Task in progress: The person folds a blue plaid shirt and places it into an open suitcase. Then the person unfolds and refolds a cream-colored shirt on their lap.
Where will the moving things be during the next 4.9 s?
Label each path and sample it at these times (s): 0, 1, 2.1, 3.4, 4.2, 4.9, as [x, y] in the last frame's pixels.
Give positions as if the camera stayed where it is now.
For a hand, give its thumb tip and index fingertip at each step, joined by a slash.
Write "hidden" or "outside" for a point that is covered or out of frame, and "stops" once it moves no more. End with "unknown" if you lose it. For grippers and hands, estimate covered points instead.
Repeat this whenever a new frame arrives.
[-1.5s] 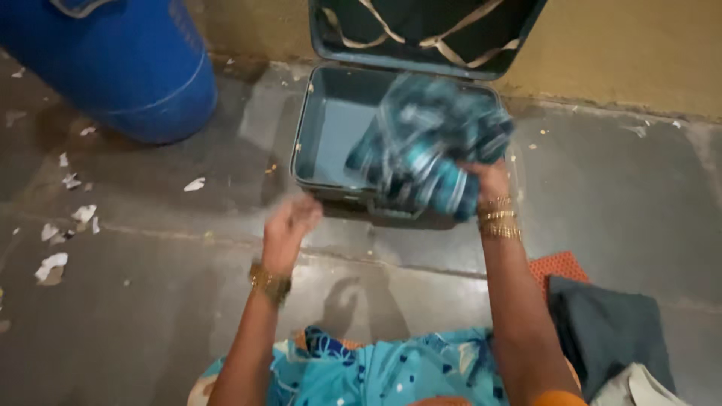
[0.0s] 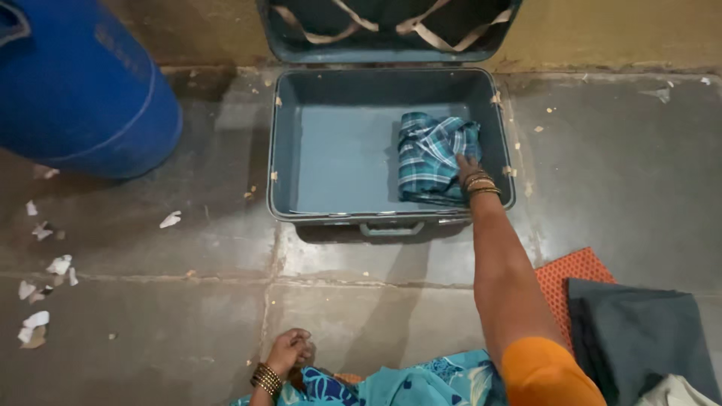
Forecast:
blue plaid shirt: [438, 159] [427, 142] stops
cream long-sleeved shirt: [673, 394] [673, 394] outside [357, 294] [355, 283] [359, 281]
left hand: [308, 338]/[312, 332] [277, 320]/[275, 310] [344, 331]/[346, 320] [334, 305]/[324, 296] [332, 301]/[322, 302] [340, 306]/[334, 294]
right hand: [458, 176]/[459, 159] [564, 339]/[592, 327] [651, 399]/outside [405, 302]/[414, 279] [412, 303]/[411, 284] [373, 307]/[393, 288]

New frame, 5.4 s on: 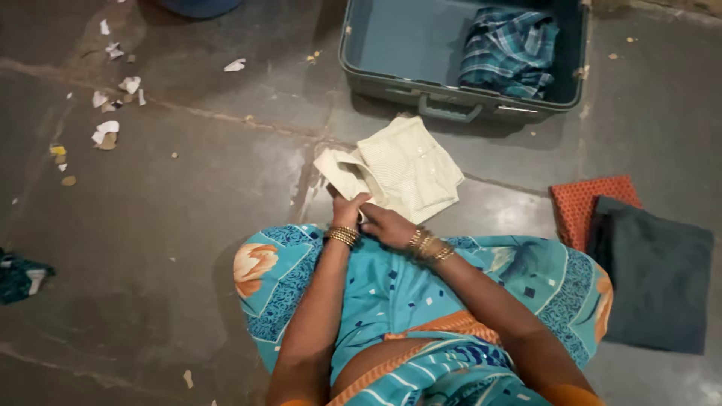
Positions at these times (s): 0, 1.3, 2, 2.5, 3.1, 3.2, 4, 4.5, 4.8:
cream long-sleeved shirt: [397, 171] [383, 164] [382, 161] [382, 161] [375, 169] [373, 172] [406, 182] [438, 185] [438, 177]
left hand: [368, 193]/[359, 183] [330, 176]/[325, 166] [324, 166]/[323, 165] [348, 178]/[348, 171] [354, 220]/[367, 199] [361, 220]/[373, 204] [355, 223]/[367, 210] [384, 259]/[393, 250] [336, 281]/[338, 276]
right hand: [366, 229]/[361, 212] [435, 161]/[453, 152] [431, 181]/[452, 181] [436, 172]/[440, 158] [377, 197]/[375, 185] [397, 175]/[408, 151] [515, 174]/[538, 165] [482, 187]/[487, 177] [456, 200]/[459, 193]

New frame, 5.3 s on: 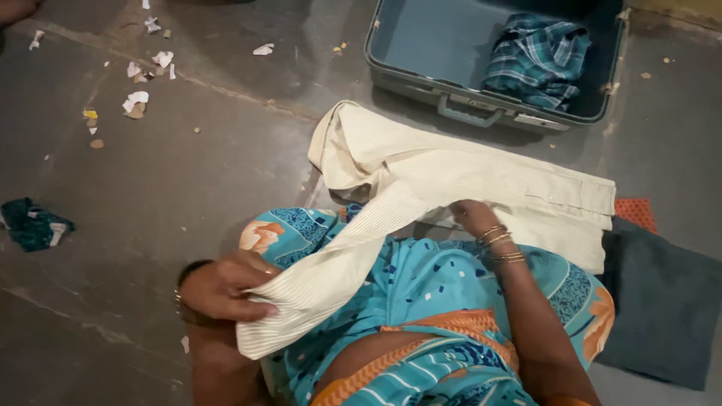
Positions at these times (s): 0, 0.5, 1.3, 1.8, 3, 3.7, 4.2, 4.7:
cream long-sleeved shirt: [442, 180] [444, 183] [437, 188] [442, 197] [443, 190] [444, 171] [440, 165] [441, 162]
left hand: [266, 317]/[281, 304] [293, 398]/[286, 380] [262, 233]/[259, 214] [360, 181]/[364, 153] [371, 139]/[371, 138] [347, 175]/[337, 172] [330, 175]/[310, 154] [305, 189]/[297, 179]
right hand: [453, 212]/[454, 205] [414, 236]/[405, 212] [471, 197]/[478, 182] [523, 212]/[544, 172] [536, 203]/[538, 186] [518, 200]/[524, 192] [488, 211]/[489, 206] [569, 157]/[626, 133]

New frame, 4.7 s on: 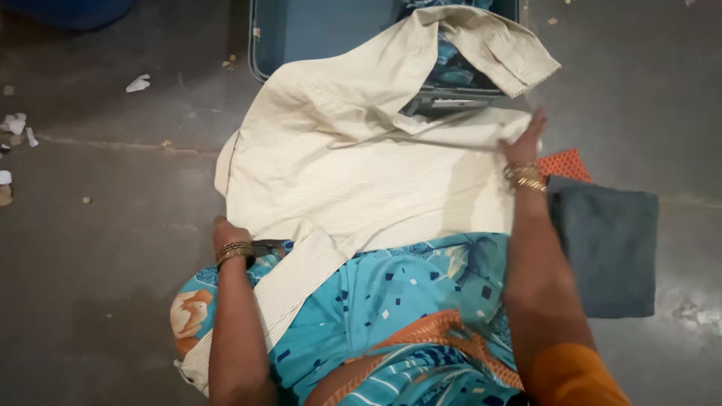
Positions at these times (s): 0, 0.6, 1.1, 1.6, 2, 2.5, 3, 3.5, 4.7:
left hand: [236, 231]/[225, 221] [232, 223]/[227, 223] [231, 229]/[229, 231] [237, 203]/[217, 192] [272, 175]/[271, 153] [259, 153]/[233, 141] [258, 172]/[251, 171] [275, 257]/[267, 250] [195, 183]/[191, 170]
right hand: [495, 135]/[541, 103] [493, 208]/[502, 176] [511, 228]/[511, 213] [505, 209]/[502, 202] [456, 183]/[443, 171] [417, 153]/[430, 118] [450, 184]/[460, 156] [460, 217]/[457, 192] [512, 164]/[518, 166]

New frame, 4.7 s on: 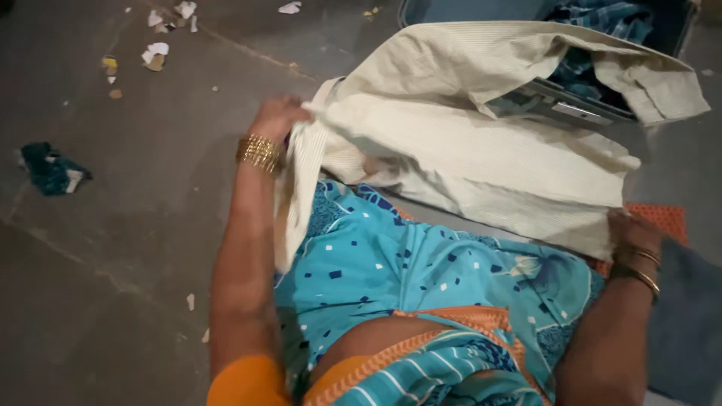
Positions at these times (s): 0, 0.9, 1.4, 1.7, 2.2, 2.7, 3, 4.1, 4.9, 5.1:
cream long-sleeved shirt: [468, 149] [467, 139] [466, 140] [464, 144] [462, 150] [460, 149] [464, 154] [454, 150] [467, 154] [474, 152]
left hand: [309, 117]/[308, 105] [441, 104]/[442, 96] [379, 148]/[379, 125] [367, 156]/[367, 152] [353, 140]/[347, 137] [350, 153]/[348, 142] [348, 148]/[348, 143] [334, 160]/[327, 152] [341, 144]/[338, 142] [322, 142]/[323, 142]
right hand: [613, 209]/[618, 215] [401, 168]/[400, 161] [617, 176]/[596, 161] [600, 195]/[598, 169] [588, 199]/[589, 198] [527, 173]/[557, 166] [563, 183]/[587, 175] [597, 224]/[586, 227] [582, 221]/[609, 220] [591, 223]/[628, 221]

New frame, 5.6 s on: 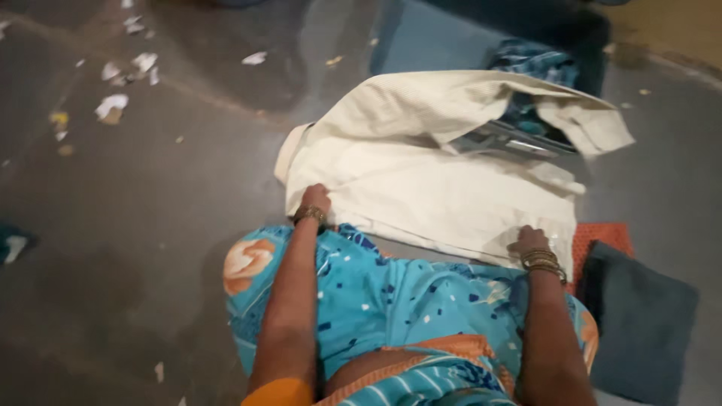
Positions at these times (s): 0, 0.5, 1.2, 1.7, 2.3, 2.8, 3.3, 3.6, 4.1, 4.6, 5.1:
cream long-sleeved shirt: [429, 186] [426, 188] [421, 190] [433, 188] [418, 202] [439, 214] [428, 216] [409, 210] [418, 200] stops
left hand: [327, 193]/[328, 190] [381, 94]/[382, 68] [390, 85]/[396, 84] [373, 112]/[378, 107] [336, 188]/[340, 201] [414, 216]/[416, 218] [284, 232]/[268, 230] [286, 217]/[273, 221] [333, 196]/[334, 186] [324, 178]/[331, 185] [329, 179]/[336, 185]
right hand: [504, 247]/[518, 233] [501, 243]/[512, 232] [595, 164]/[596, 166] [692, 170]/[708, 164] [518, 268]/[510, 258] [400, 326]/[390, 318] [471, 221]/[469, 224] [500, 208]/[498, 204] [495, 194]/[491, 189] [555, 178]/[545, 193] [528, 177]/[529, 190]

